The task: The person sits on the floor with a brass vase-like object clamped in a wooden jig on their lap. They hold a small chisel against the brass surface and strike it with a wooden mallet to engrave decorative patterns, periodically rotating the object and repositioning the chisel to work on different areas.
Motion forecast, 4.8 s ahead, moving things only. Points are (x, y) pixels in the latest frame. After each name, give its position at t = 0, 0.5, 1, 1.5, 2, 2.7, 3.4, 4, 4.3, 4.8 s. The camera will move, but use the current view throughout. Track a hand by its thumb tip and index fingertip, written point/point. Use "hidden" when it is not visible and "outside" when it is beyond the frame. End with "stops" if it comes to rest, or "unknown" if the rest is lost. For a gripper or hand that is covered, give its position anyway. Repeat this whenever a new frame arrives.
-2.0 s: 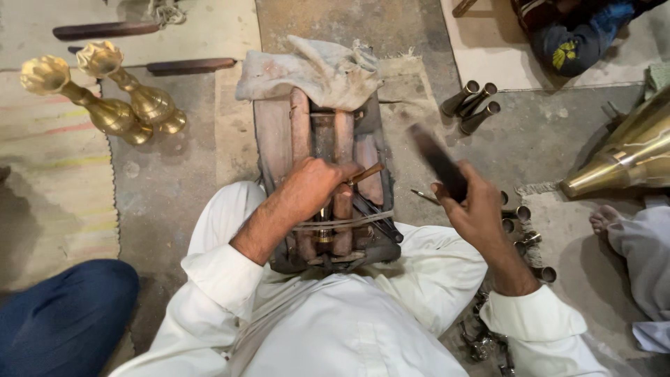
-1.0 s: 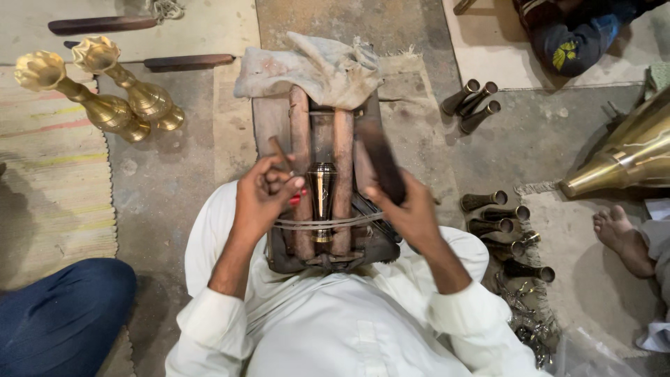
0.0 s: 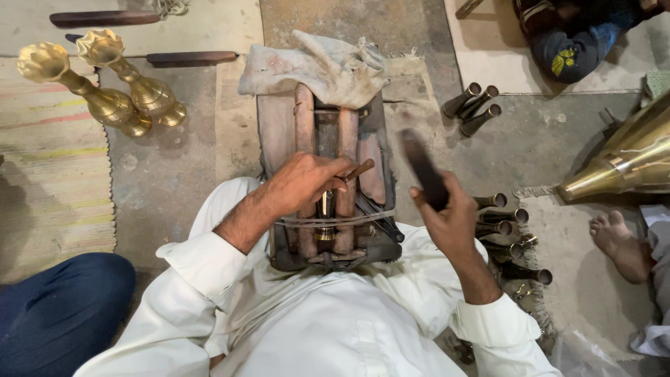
long dark wooden mallet stick: (429, 180) (443, 188) (440, 143) (424, 124) (402, 112) (339, 159) (376, 156) (445, 152) (437, 146) (432, 145)
small chisel: (351, 175) (349, 177) (332, 173) (312, 172) (307, 175) (267, 184) (325, 157) (326, 167) (328, 167) (316, 168)
left hand: (346, 188)/(350, 169) (342, 187)/(350, 169) (333, 184)/(329, 164) (326, 181)/(314, 170) (323, 182)/(303, 181) (286, 193)/(274, 179) (326, 171)/(327, 152) (323, 176)/(327, 166) (317, 175)/(327, 160) (319, 176)/(320, 164)
right hand: (413, 192)/(427, 175) (442, 200)/(437, 169) (434, 155)/(437, 127) (404, 123)/(385, 110) (372, 123)/(354, 107) (315, 176)/(337, 157) (363, 177)/(365, 163) (433, 157)/(420, 134) (429, 149)/(418, 129) (429, 158)/(426, 129)

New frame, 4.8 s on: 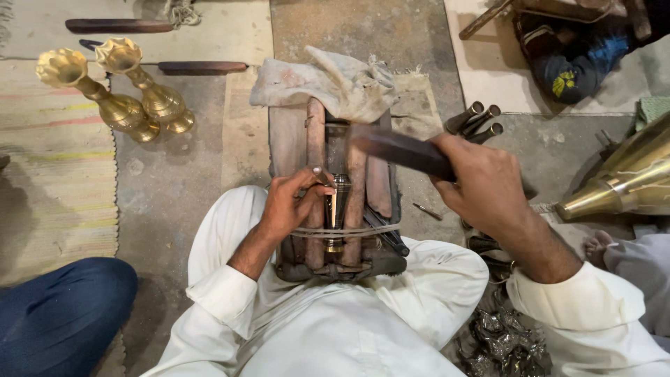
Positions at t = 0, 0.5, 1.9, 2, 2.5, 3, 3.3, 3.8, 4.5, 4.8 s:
long dark wooden mallet stick: (440, 161) (436, 166) (382, 173) (394, 181) (336, 169) (363, 165) (407, 181) (451, 173) (456, 183) (455, 182)
small chisel: (323, 179) (303, 173) (295, 178) (312, 173) (275, 176) (296, 171) (328, 164) (347, 173) (350, 181) (340, 176)
left hand: (326, 188)/(328, 176) (311, 183)/(308, 168) (311, 197)/(305, 176) (320, 192)/(315, 172) (294, 190)/(284, 172) (311, 188)/(304, 173) (338, 181)/(328, 162) (348, 184)/(347, 169) (341, 192)/(348, 179) (337, 186)/(343, 169)
right hand: (436, 173)/(434, 146) (424, 179)/(424, 155) (370, 181)/(369, 172) (381, 189)/(378, 183) (320, 187)/(340, 174) (350, 184)/(356, 174) (394, 200)/(398, 184) (446, 181)/(441, 150) (456, 194)/(450, 165) (454, 193)/(449, 165)

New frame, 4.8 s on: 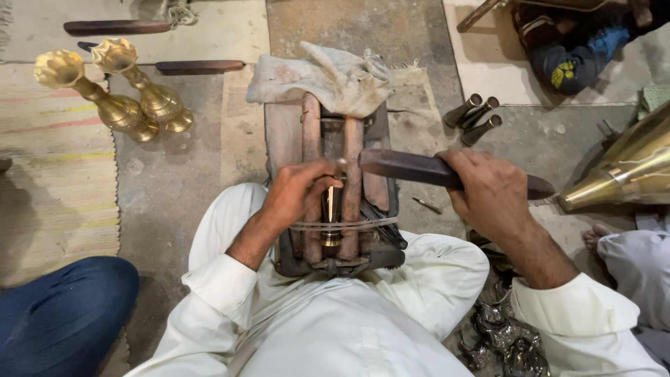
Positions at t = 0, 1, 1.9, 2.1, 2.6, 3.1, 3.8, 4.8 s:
long dark wooden mallet stick: (452, 174) (413, 106) (395, 108) (409, 116) (420, 132) (446, 144) (453, 160) (463, 161)
small chisel: (337, 171) (316, 165) (308, 169) (310, 170) (323, 166) (327, 170) (329, 174) (353, 172)
left hand: (334, 181)/(340, 164) (328, 176)/(317, 165) (324, 179)/(311, 171) (323, 179)/(309, 172) (337, 176)/(324, 168) (341, 177)/(326, 168) (340, 183)/(327, 175) (348, 182)/(350, 166)
right hand: (452, 185)/(445, 157) (386, 110)/(375, 97) (395, 114)/(378, 88) (391, 119)/(378, 101) (416, 136)/(407, 111) (437, 142)/(424, 126) (437, 158)/(422, 140) (457, 174)/(459, 148)

